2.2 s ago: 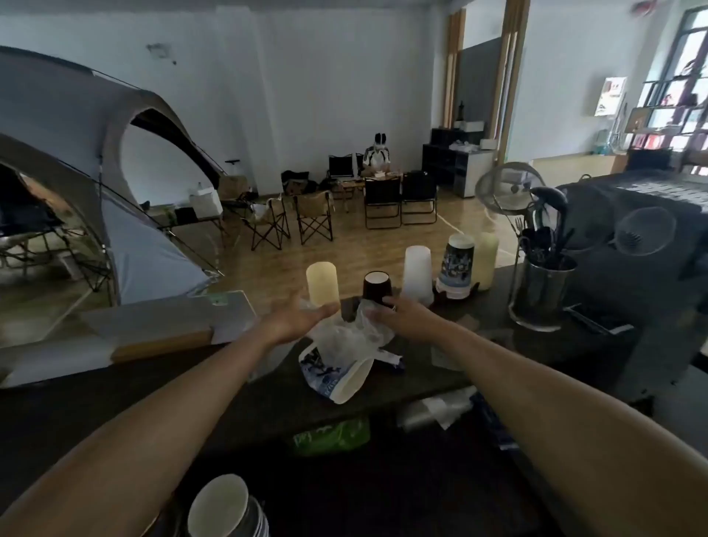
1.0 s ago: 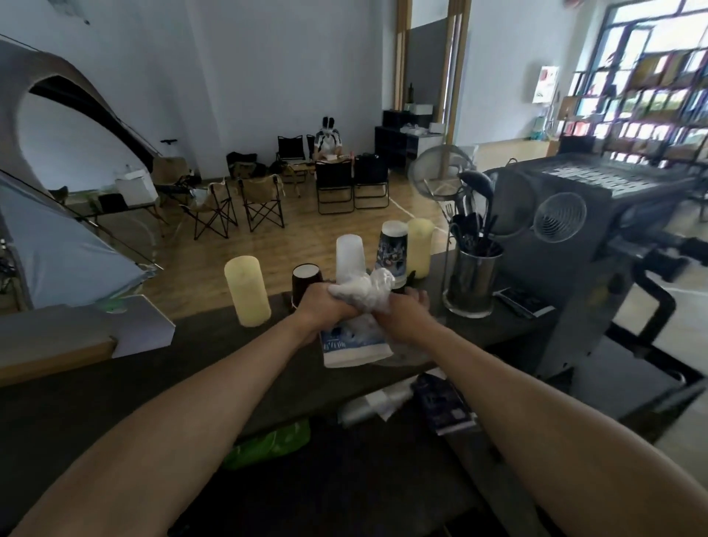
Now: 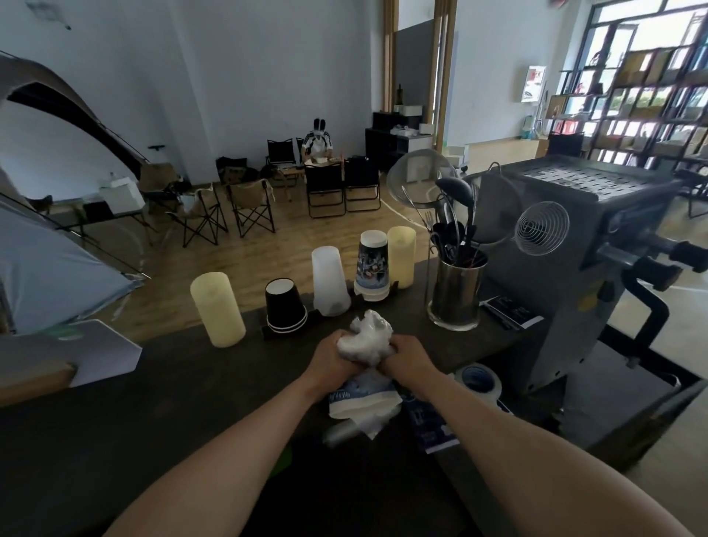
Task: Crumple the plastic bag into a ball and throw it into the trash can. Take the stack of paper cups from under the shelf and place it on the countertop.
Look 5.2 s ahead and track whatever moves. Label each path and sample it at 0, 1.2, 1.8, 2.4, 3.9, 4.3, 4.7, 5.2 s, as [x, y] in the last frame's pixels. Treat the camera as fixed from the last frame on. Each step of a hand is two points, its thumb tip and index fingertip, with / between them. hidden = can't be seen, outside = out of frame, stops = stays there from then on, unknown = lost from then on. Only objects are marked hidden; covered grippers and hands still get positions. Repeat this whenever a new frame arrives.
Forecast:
plastic bag with flattened printed paper cup: [365, 363] outside outside outside hidden hidden hidden hidden
left hand: [368, 366]/[358, 344] outside/[637, 510] outside/[613, 535] outside [473, 365]/[462, 344] [228, 374]/[227, 329] outside outside
right hand: [386, 365]/[380, 358] outside/[653, 532] outside outside [487, 333]/[509, 310] [246, 344]/[276, 280] outside/[3, 383] outside

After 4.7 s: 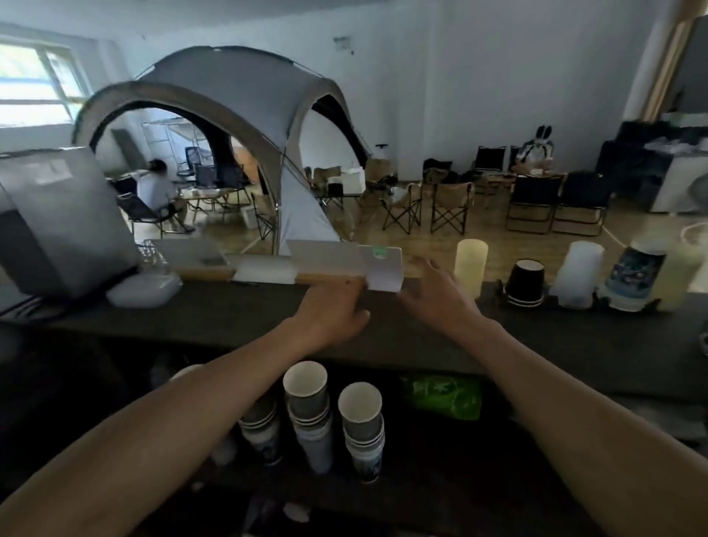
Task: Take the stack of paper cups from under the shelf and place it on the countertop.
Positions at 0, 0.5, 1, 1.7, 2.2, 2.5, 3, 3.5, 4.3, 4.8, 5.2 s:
cup stack with printed paper base: [363, 432] [363, 432] [361, 425] [422, 287] [481, 287] [479, 285] [486, 294] stops
cup stack with frosted plastic base: [311, 416] [311, 416] [311, 416] [311, 416] [311, 416] [311, 416] [311, 416] [305, 411] [303, 308] [385, 257] [389, 268]
black paper cup: [361, 409] [361, 409] [360, 406] [423, 241] [491, 245] stops
black paper cup: [306, 387] [306, 387] [306, 387] [306, 387] [306, 387] [306, 387] [306, 387] [305, 387] [294, 264] [386, 206] [388, 220]
left hand: [371, 309]/[366, 282] [368, 459]/[343, 403] [371, 464]/[343, 424] [433, 311]/[406, 266] [500, 300]/[471, 263] [498, 310]/[464, 261] [366, 340]/[341, 301] [305, 455]/[282, 412] [299, 339]/[299, 316] [384, 279]/[382, 252] [390, 289]/[377, 255]
right hand: [400, 290]/[410, 256] [372, 467]/[385, 393] [364, 461]/[376, 418] [431, 308]/[446, 274] [492, 298]/[504, 272] [496, 297]/[509, 279] [392, 337]/[392, 313] [315, 448]/[327, 406] [303, 334]/[322, 300] [389, 266]/[395, 251] [389, 280]/[407, 263]

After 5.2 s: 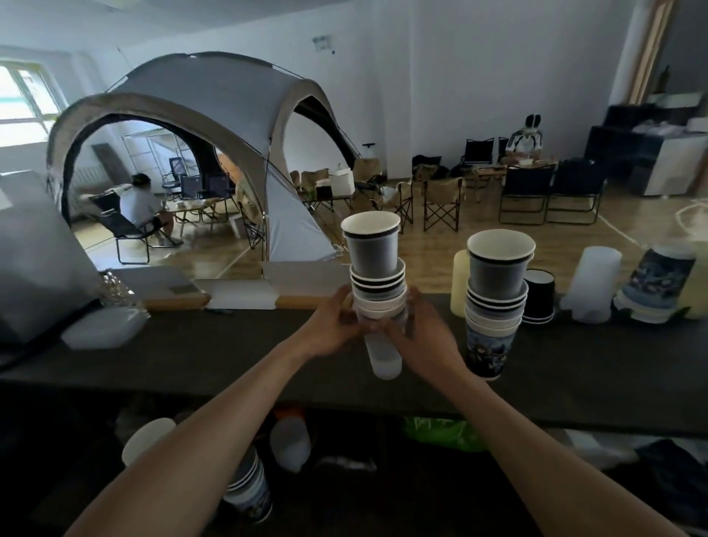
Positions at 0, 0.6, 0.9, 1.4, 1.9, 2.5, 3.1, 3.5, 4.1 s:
cup stack with printed paper base: [248, 487] [248, 487] [218, 473] [211, 459] [268, 297] [303, 305] stops
cup stack with frosted plastic base: [149, 443] [149, 443] [149, 443] [149, 443] [149, 443] [149, 443] [143, 476] [158, 471] [114, 340]
left hand: [380, 326]/[363, 282] [235, 529]/[217, 510] [243, 509]/[227, 465] [229, 495]/[208, 442] [269, 325]/[262, 282] [269, 341]/[256, 302] [142, 483]/[112, 433] [169, 500]/[153, 455] [126, 359]/[119, 316]
right hand: [377, 319]/[398, 292] [259, 485]/[271, 440] [234, 504]/[243, 455] [225, 489]/[242, 433] [267, 315]/[292, 284] [300, 352]/[316, 331] [166, 504]/[193, 437] [166, 499]/[187, 457] [123, 354]/[154, 315]

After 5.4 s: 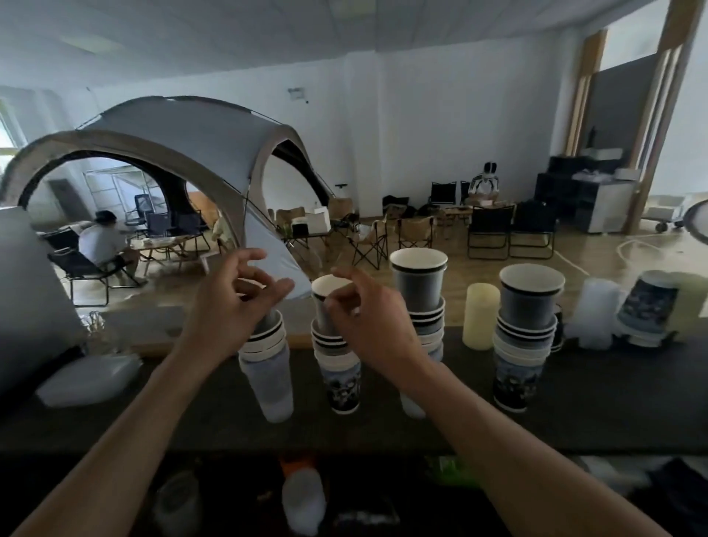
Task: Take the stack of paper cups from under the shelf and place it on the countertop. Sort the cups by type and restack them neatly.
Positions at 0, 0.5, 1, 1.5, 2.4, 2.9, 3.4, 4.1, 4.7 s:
cup stack with printed paper base: [523, 341] [523, 341] [523, 341] [523, 341] [523, 341] [523, 341] [523, 341] [522, 376] [524, 379]
black paper cup: [530, 295] [530, 295] [547, 289] [619, 350] [646, 385] stops
frosted plastic cup: hidden hidden hidden [573, 292] [624, 259] outside outside stops
nested black paper cups: hidden hidden hidden [575, 324] [575, 324] [575, 324] [575, 324] [554, 330] [631, 336]
left hand: [290, 282]/[268, 255] [511, 321]/[478, 279] [572, 313]/[515, 275] [566, 313]/[511, 270] [594, 313]/[541, 259] [569, 352]/[512, 289] [552, 353]/[500, 283] [544, 372]/[519, 332] [546, 373]/[525, 334]
right hand: [330, 297]/[333, 263] [534, 258]/[539, 223] [540, 293]/[545, 253] [606, 355]/[624, 320] [586, 252]/[609, 204] [673, 329]/outside [667, 334]/outside [535, 344]/[525, 299] [607, 340]/[605, 294]

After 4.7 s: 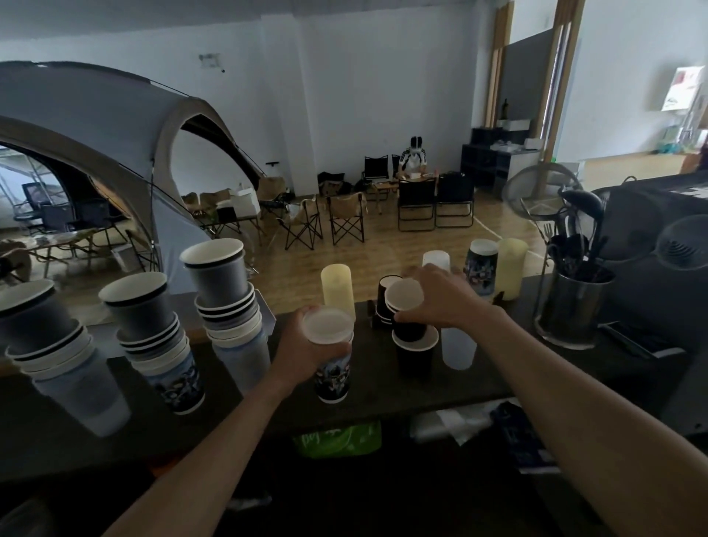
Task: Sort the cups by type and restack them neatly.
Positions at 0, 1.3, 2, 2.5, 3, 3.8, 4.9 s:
cup stack with printed paper base: [331, 359] [354, 355] [362, 350] [366, 349] [346, 344] stops
nested black paper cups: [407, 309] [411, 335] stops
frosted plastic cup: [329, 328] [360, 313] [468, 261] [457, 312] stops
left hand: [349, 351]/[329, 316] [381, 347]/[360, 305] [386, 345]/[363, 303] [389, 344]/[371, 312] [359, 337]/[355, 318] [356, 353]/[336, 328] [244, 331]/[193, 285]
right hand: [396, 313]/[405, 269] [352, 320]/[361, 282] [453, 235]/[481, 209] [438, 298]/[466, 261] [337, 312]/[349, 284] [332, 281]/[348, 279] [224, 292]/[249, 269]

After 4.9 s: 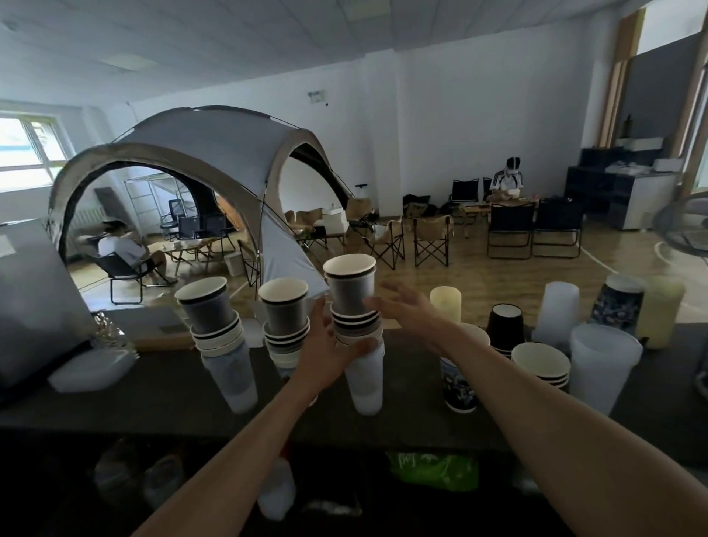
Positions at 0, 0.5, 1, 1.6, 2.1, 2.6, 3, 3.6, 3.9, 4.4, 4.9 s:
cup stack with frosted plastic base: [358, 335] [358, 335] [358, 335] [395, 357] [402, 358] [409, 355] [423, 352] [409, 356] [406, 361] stops
black paper cup: [351, 283] [381, 285] [389, 242] [541, 342] [545, 355] stops
frosted plastic cup: hidden hidden [380, 289] [388, 291] [394, 290] [533, 241] [638, 313] [617, 339] stops
nested black paper cups: hidden hidden [389, 321] [390, 326] [396, 326] [397, 315] [408, 310] [396, 318] [395, 317] [517, 293] [538, 351]
left hand: [375, 341]/[333, 294] [412, 332]/[367, 292] [406, 305]/[368, 277] [407, 305]/[370, 278] [415, 311]/[395, 300] [430, 342]/[402, 292] [437, 340]/[408, 296] [422, 345]/[400, 310] stops
right hand: [364, 303]/[378, 284] [381, 304]/[398, 266] [381, 233]/[398, 207] [523, 348]/[533, 311] [458, 286]/[472, 254] [500, 222]/[527, 187] [602, 295]/[630, 265] [413, 306]/[417, 274] [387, 331]/[388, 294] [497, 289]/[505, 247] [520, 359]/[530, 323]

